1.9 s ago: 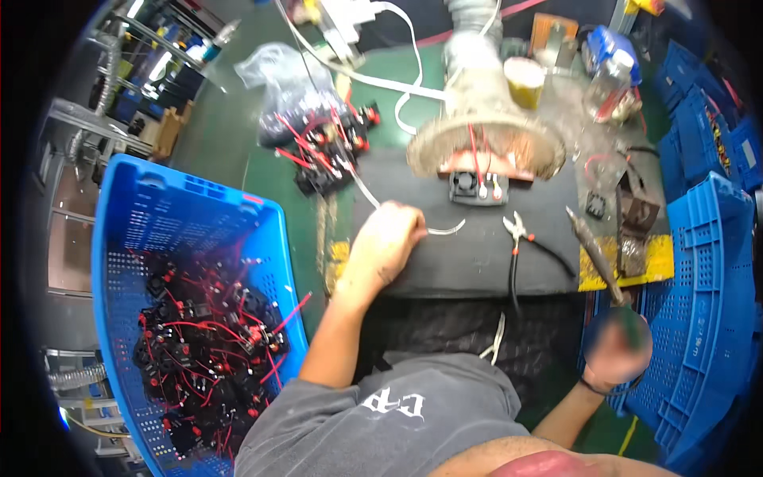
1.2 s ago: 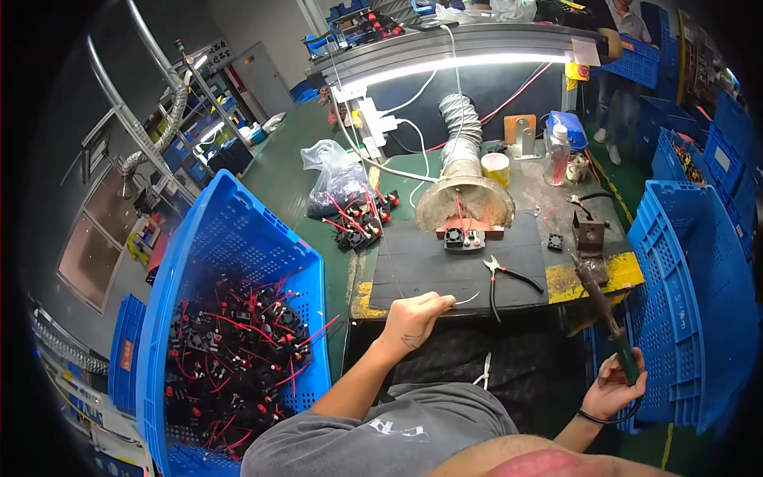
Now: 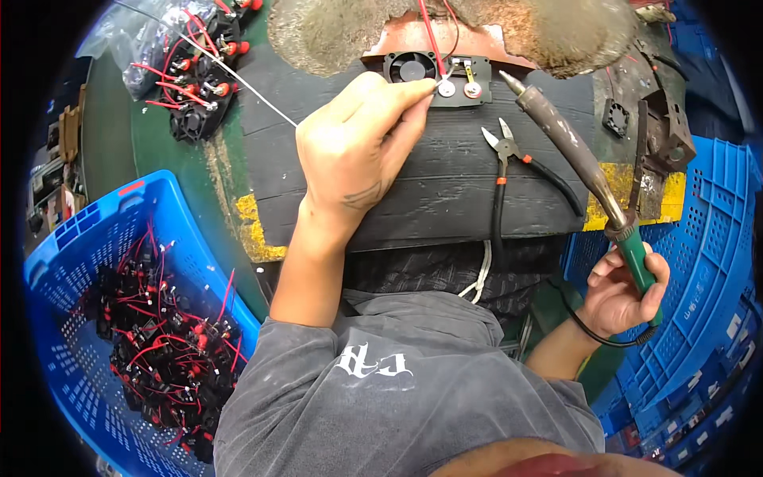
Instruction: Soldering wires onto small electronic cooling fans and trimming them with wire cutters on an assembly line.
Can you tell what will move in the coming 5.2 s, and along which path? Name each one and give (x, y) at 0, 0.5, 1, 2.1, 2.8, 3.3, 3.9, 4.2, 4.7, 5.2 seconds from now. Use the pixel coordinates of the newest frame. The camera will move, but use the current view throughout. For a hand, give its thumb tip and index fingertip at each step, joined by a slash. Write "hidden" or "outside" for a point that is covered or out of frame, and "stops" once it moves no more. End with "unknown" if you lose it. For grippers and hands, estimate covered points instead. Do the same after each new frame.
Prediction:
green-handled soldering iron: (602, 191) (592, 166) (601, 159) (600, 150) (603, 151) (606, 150) (607, 147) (607, 148) (607, 152) (614, 157)
silver solder wire: (287, 119) (288, 118) (292, 120) (295, 121) (297, 120) (299, 120) (301, 119) (303, 120) (299, 125) (295, 123)
right hand: (662, 308)/(646, 253) (668, 275)/(647, 210) (683, 262)/(659, 200) (688, 239)/(659, 188) (689, 235)/(660, 184) (694, 238)/(663, 185) (696, 240)/(665, 183) (696, 241)/(666, 185) (699, 250)/(668, 193) (704, 248)/(672, 193)

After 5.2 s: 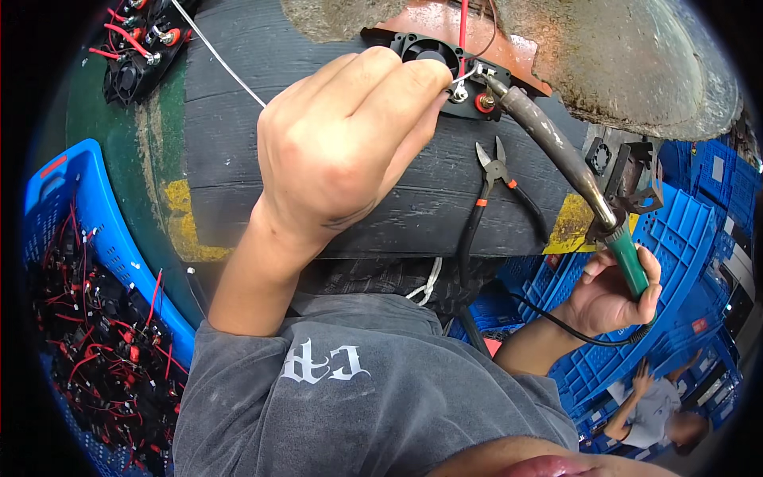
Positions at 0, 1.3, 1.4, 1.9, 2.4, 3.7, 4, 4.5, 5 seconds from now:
silver solder wire: (256, 98) (289, 90) (292, 89) (293, 87) (292, 87) (307, 91) (306, 93) (299, 95) (293, 87)
right hand: (659, 297)/(642, 245) (642, 279)/(626, 235) (642, 280)/(625, 236) unknown

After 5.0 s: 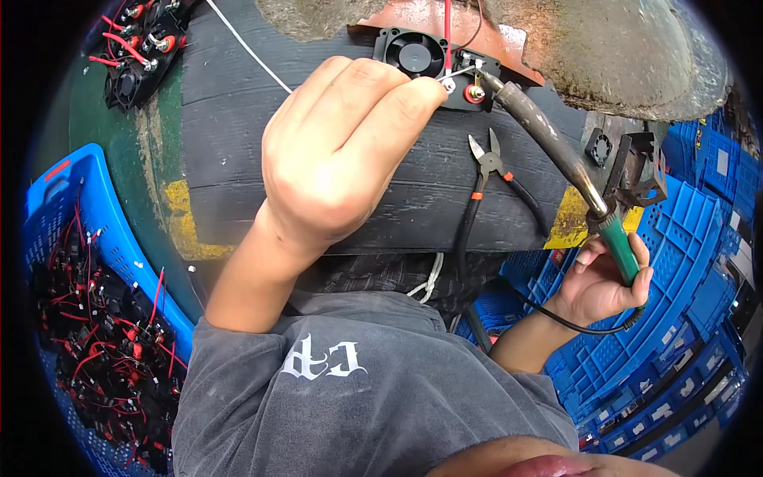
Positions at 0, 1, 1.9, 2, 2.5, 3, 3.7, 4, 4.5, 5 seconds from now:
green-handled soldering iron: (588, 190) (589, 194) (588, 183) (589, 181) (591, 185) (597, 193) (622, 279) (598, 301) (583, 279) (581, 284)
silver solder wire: (283, 85) (291, 83) (288, 82) (286, 81) (281, 86) (274, 80) (243, 50) (263, 26) (269, 13) (273, 13)
left hand: (404, 98)/(428, 88) (408, 106)/(431, 94) (408, 99)/(428, 88) (405, 94)/(426, 85) (402, 94)/(423, 85) (404, 93)/(423, 77) (400, 73)/(419, 45) (395, 65)/(403, 31) (384, 64)/(382, 26) (379, 62)/(374, 23)
right hand: (652, 277)/(631, 230) (653, 277)/(631, 235) (654, 268)/(633, 223) (654, 267)/(632, 221) (654, 270)/(633, 226) (655, 280)/(636, 237) (631, 347)/(630, 315) (602, 354)/(602, 326) (587, 328)/(586, 305) (587, 330)/(585, 308)

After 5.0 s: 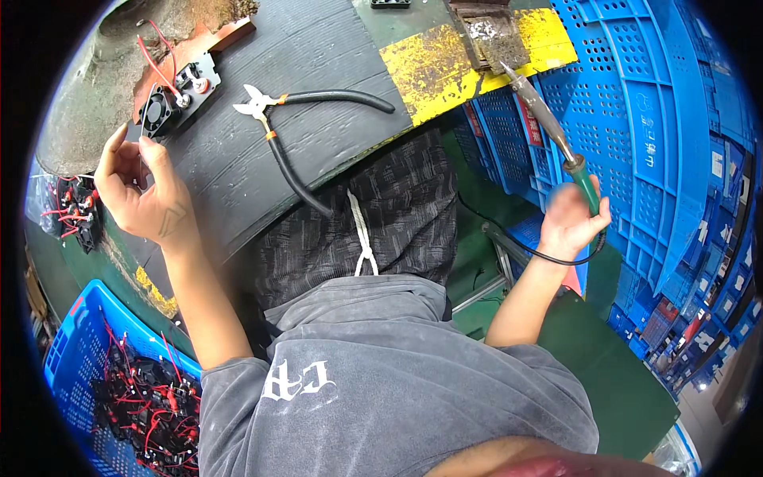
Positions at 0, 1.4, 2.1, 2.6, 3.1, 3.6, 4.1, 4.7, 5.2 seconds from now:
green-handled soldering iron: (565, 149) (563, 167) (570, 167) (582, 159) (586, 149) (579, 148) (576, 151) (576, 146) (581, 155)
right hand: (608, 200)/(589, 174) (574, 245)/(578, 230) (577, 248)/(580, 240) (616, 243)/(617, 210) (622, 210)/(620, 185) (624, 203)/(601, 206) (613, 197)/(592, 213) (613, 196)/(591, 212) (622, 206)/(596, 219)

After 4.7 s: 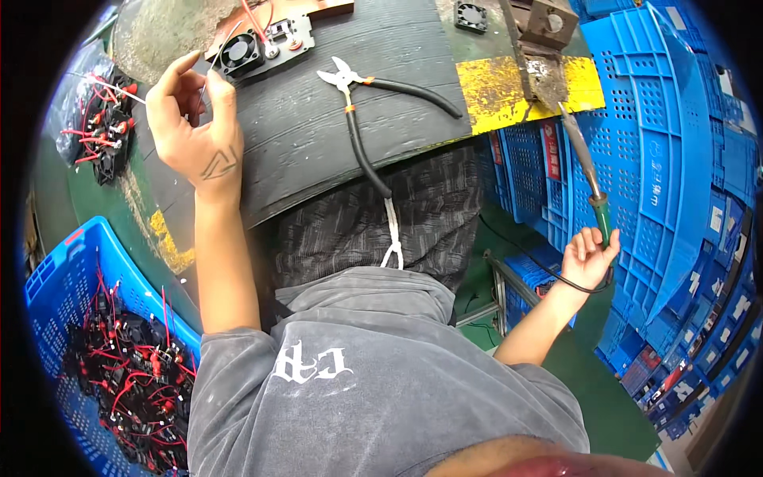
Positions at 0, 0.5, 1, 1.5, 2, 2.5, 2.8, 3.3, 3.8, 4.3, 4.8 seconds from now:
green-handled soldering iron: (593, 182) (597, 190) (600, 167) (600, 161) (595, 165) (594, 170) (593, 166) (602, 146) (580, 83) (549, 110) (319, 47)
silver solder wire: (135, 97) (137, 95) (137, 96) (133, 98) (118, 117) (153, 127) stops
black fan assembly with red wires: (263, 48) (263, 48) (263, 48) (263, 48) (263, 48) (267, 52) (295, 89) (109, 224) (123, 196) (121, 193) (111, 210)
dirty brown tip-cleaning sponge: (547, 81) (550, 84) (538, 66) stops
left hand: (219, 70)/(198, 55) (221, 69)/(200, 55) (221, 73)/(197, 55) (216, 73)/(193, 51) (187, 117)/(173, 87) (255, 82)/(236, 43) (274, 128)/(256, 76) (122, 249)/(88, 236) (137, 214)/(111, 211) (133, 209)/(103, 209) (217, 178)/(200, 179)
right hand: (619, 231)/(598, 243) (626, 239)/(603, 248) (632, 218)/(612, 221) (629, 213)/(609, 221) (626, 222)/(607, 228) (622, 231)/(600, 239) (626, 227)/(604, 234) (640, 205)/(619, 211) (653, 146)/(633, 164) (644, 187)/(613, 202) (471, 44)/(432, 124)

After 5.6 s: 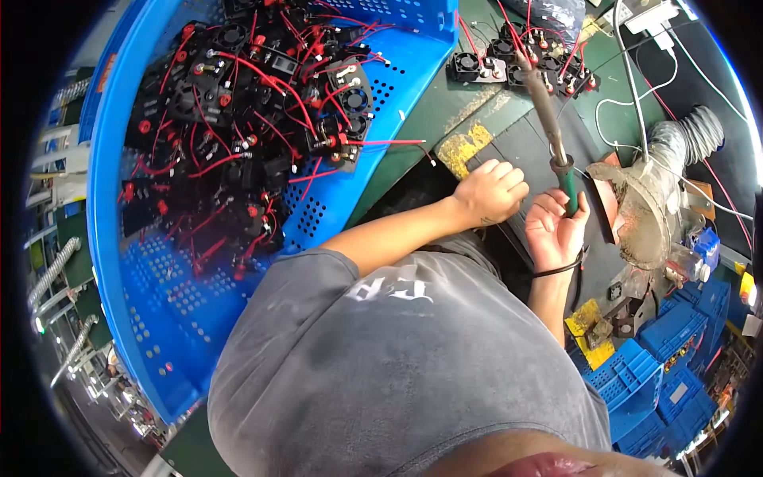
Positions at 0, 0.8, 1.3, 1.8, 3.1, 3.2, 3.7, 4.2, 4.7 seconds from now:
green-handled soldering iron: (556, 143) (608, 243) (609, 225) (611, 233) (644, 304) (644, 320) (640, 339) (638, 335) (631, 341)
black fan assembly with red wires: hidden hidden (348, 90) (361, 67) (580, 264) (589, 272) (593, 236) (595, 224) (594, 217)
left hand: (516, 197)/(518, 193) (347, 103)/(366, 77) (357, 101)/(353, 77) (374, 78)/(374, 54) (540, 280)/(552, 276) (552, 287)/(565, 283) (576, 237)/(580, 236) (577, 222)/(593, 227) (575, 216)/(587, 215)
right hand: (585, 191)/(570, 203) (626, 287)/(616, 283) (627, 279)/(619, 273) (628, 292)/(622, 282) (637, 352)/(627, 344) (634, 365)/(623, 354) (624, 380)/(622, 362) (627, 375)/(621, 364) (621, 381)/(618, 370)

